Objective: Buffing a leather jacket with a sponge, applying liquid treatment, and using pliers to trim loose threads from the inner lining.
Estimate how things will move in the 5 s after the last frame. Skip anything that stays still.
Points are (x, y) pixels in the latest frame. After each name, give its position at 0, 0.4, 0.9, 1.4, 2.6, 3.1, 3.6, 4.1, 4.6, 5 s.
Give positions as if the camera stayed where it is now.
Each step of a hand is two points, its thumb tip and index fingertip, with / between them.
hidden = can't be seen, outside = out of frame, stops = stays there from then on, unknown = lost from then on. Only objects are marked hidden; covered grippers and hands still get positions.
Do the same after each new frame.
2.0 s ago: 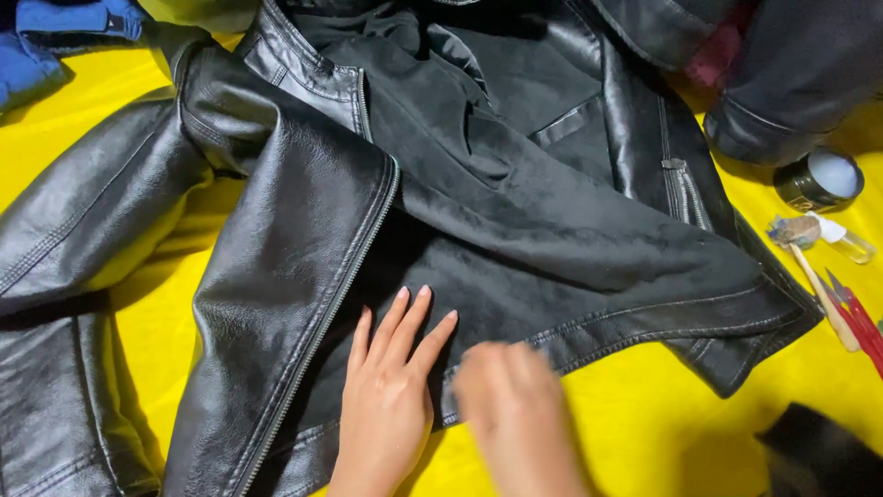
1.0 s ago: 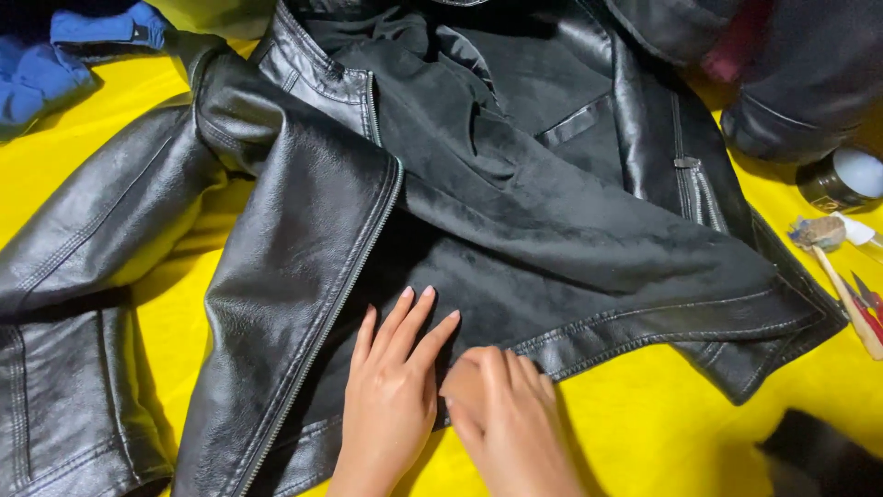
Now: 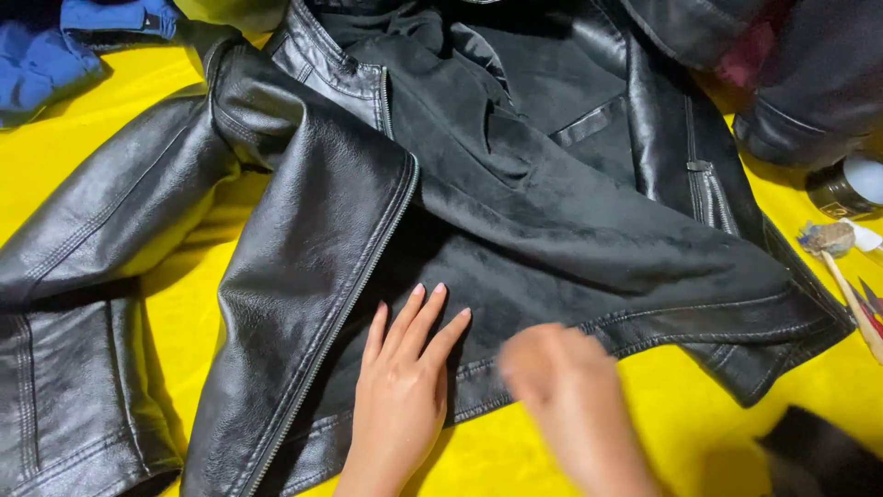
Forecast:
black leather jacket: (433, 221) (433, 221) (420, 236) (457, 189) (447, 195) stops
orange-brown sponge: (526, 360) (633, 398) (582, 342) (732, 127) (529, 329) (558, 318) (586, 308) (614, 298) (475, 368) (528, 342)
left hand: (428, 356)/(466, 315) (391, 400)/(395, 341) (35, 392)/(35, 345) (347, 373)/(324, 350) (339, 382)/(348, 336) (330, 378)/(341, 336) (329, 380)/(336, 338) (328, 379)/(335, 339) (321, 376)/(332, 342) (318, 377)/(329, 342)
right hand: (522, 375)/(531, 348) (619, 397)/(635, 404) (591, 309)/(582, 291) (718, 107)/(733, 106) (520, 331)/(524, 303) (358, 437)/(348, 452) (463, 401)/(465, 409) (592, 298)/(623, 274) (468, 331)/(453, 328) (400, 406)/(399, 420)

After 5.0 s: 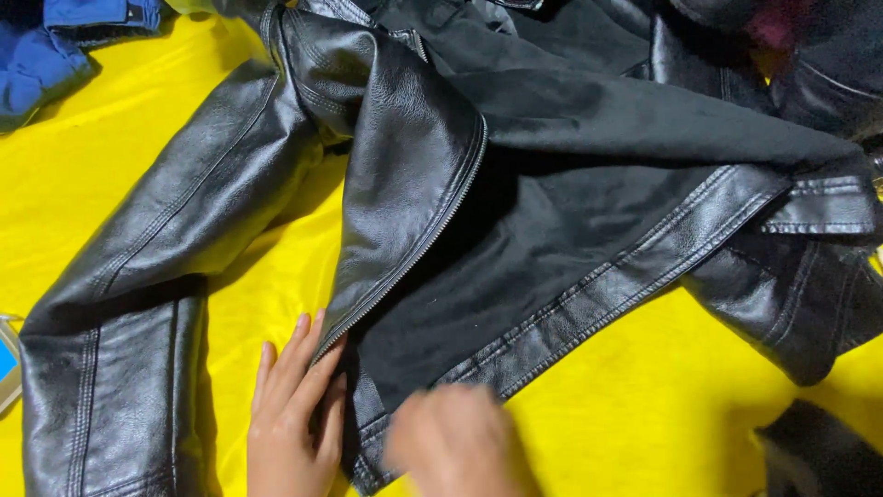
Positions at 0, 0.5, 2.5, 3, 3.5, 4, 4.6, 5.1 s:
orange-brown sponge: (550, 337) (605, 307) (871, 384) stops
small clear spray bottle with white cap: outside outside outside outside outside (772, 284) (566, 352) (548, 372)
left hand: (339, 383)/(347, 348) (340, 383)/(346, 344) (578, 333)/(573, 267) (579, 331)/(569, 267) (576, 328)/(567, 270) (563, 315)/(566, 269) (494, 329)/(503, 273) (494, 322)/(496, 272)
right hand: (423, 415)/(422, 428) (585, 310)/(615, 287) outside outside outside outside/(869, 246) (545, 353)/(543, 317) (526, 366)/(527, 343)

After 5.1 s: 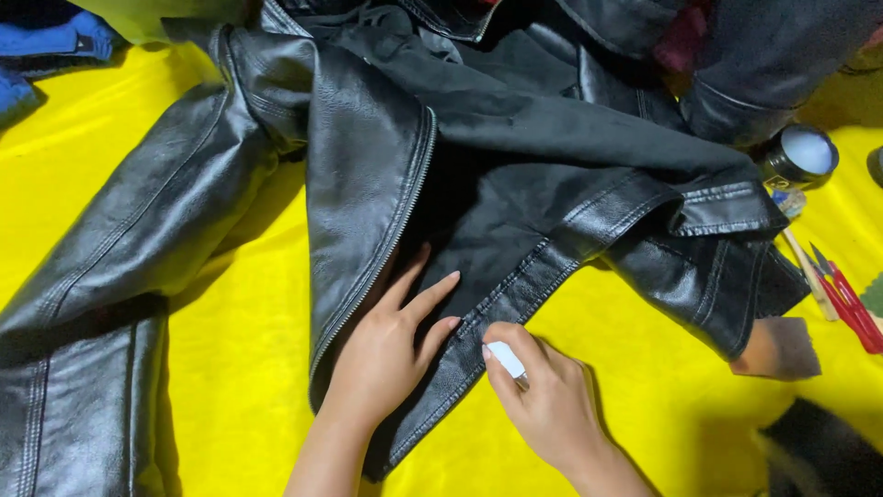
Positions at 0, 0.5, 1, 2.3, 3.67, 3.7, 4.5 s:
small clear spray bottle with white cap: (510, 366) (514, 371) (498, 384) (671, 270) (581, 294) (581, 295) (521, 355)
left hand: (456, 320)/(456, 273) (468, 343)/(459, 272) (467, 341)/(458, 274) (466, 331)/(462, 276) (464, 331)/(462, 275) stops
right hand: (489, 361)/(489, 340) (483, 362)/(485, 344) (471, 378)/(475, 359) (680, 238)/(667, 224) (561, 276)/(558, 267) (561, 276)/(557, 267) (479, 353)/(490, 331)

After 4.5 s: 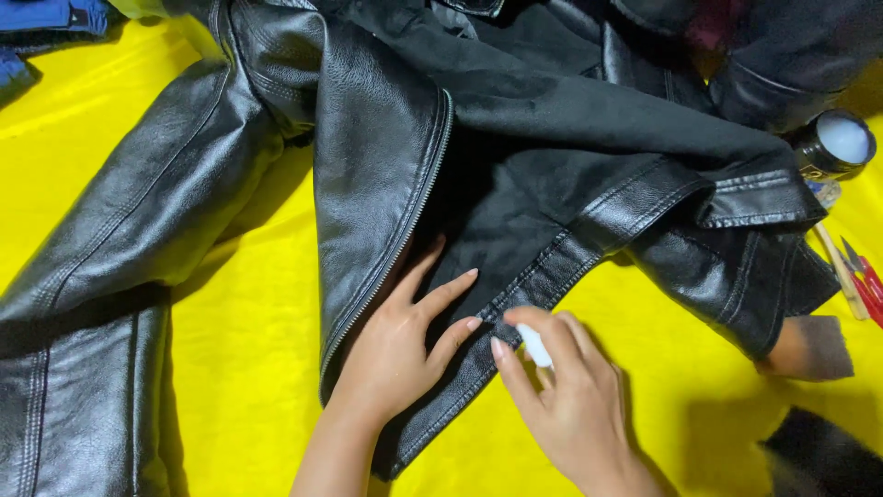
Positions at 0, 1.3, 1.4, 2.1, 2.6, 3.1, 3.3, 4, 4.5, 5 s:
black leather jacket: (455, 174) (455, 174) (455, 174) (450, 188) (412, 203) stops
small clear spray bottle with white cap: (539, 355) (567, 326) (571, 324) (647, 363) (602, 408) (528, 428) (504, 415) (471, 400) (577, 356) (730, 327)
left hand: (476, 322)/(474, 271) (479, 322)/(473, 271) (479, 322)/(474, 270) (434, 420)/(449, 366) (378, 444)/(394, 361) (446, 396)/(447, 347) (377, 381)/(376, 329) (384, 388)/(366, 330) stops
right hand: (494, 352)/(505, 328) (532, 311)/(533, 302) (537, 310)/(538, 304) (623, 354)/(611, 326) (576, 405)/(568, 361) (490, 411)/(480, 389) (474, 403)/(464, 386) (428, 391)/(437, 384) (543, 349)/(550, 336) (701, 303)/(701, 302)

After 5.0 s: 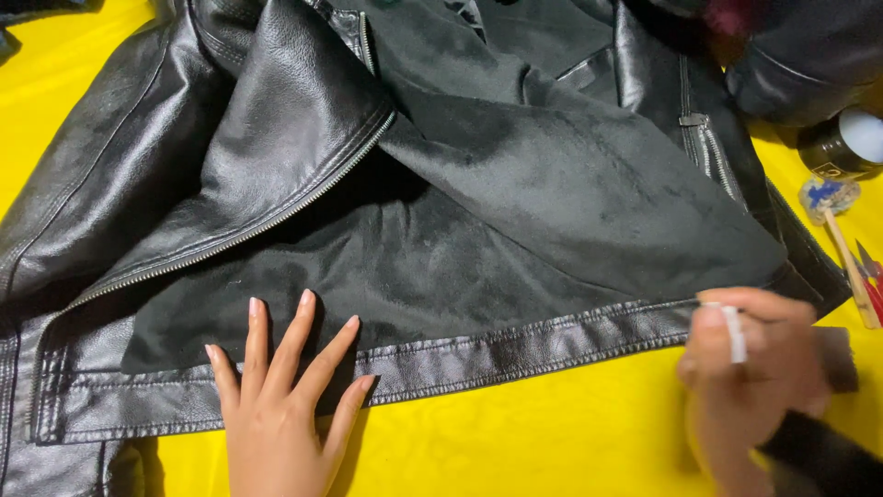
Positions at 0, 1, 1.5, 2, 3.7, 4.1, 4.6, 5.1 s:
black leather jacket: (406, 193) (406, 193) (406, 193) (406, 193) (406, 193) (406, 193) (399, 182) (395, 177)
small clear spray bottle with white cap: (734, 338) (820, 348) outside outside stops
red thread snips: (872, 282) (872, 282) (872, 282) (872, 282) (865, 269) (750, 284) (513, 314) (514, 342)
wooden-handled dauber: (844, 248) (844, 248) (844, 248) (863, 243) outside stops
left hand: (369, 382)/(354, 324) (343, 373)/(347, 317) (295, 314)/(286, 253) (454, 398)/(462, 349) (484, 315)/(479, 297) (465, 292)/(459, 292) (464, 291)/(454, 298) (419, 292)/(416, 267)
right hand: (704, 307)/(704, 306) (803, 305)/(799, 291) outside (820, 250)/(843, 228) (853, 268)/(875, 271) unknown

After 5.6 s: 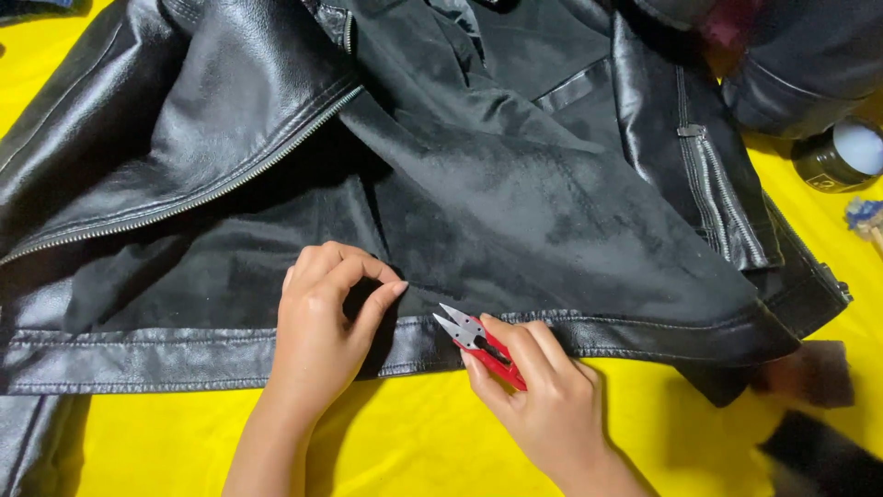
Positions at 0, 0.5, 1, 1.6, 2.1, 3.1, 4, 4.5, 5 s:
black leather jacket: (384, 177) (381, 175) (381, 176) (377, 174) (361, 183) (371, 188) (358, 185) (358, 189) (390, 187)
red thread snips: (483, 348) (495, 339) (527, 329) (576, 308) (615, 157) (565, 121) (596, 137) (618, 147) (519, 304)
left hand: (398, 284)/(392, 285) (396, 283)/(390, 284) (372, 271)/(369, 278) (303, 267)/(299, 270) (171, 282)/(156, 301) (367, 296)/(342, 288) (338, 339)/(335, 231) (376, 342)/(318, 243) (359, 264)/(357, 224)
right hand: (470, 350)/(484, 328) (481, 346)/(498, 320) (493, 336)/(544, 292) (549, 310)/(582, 292) (573, 194)/(609, 177) (524, 179)/(568, 137) unknown

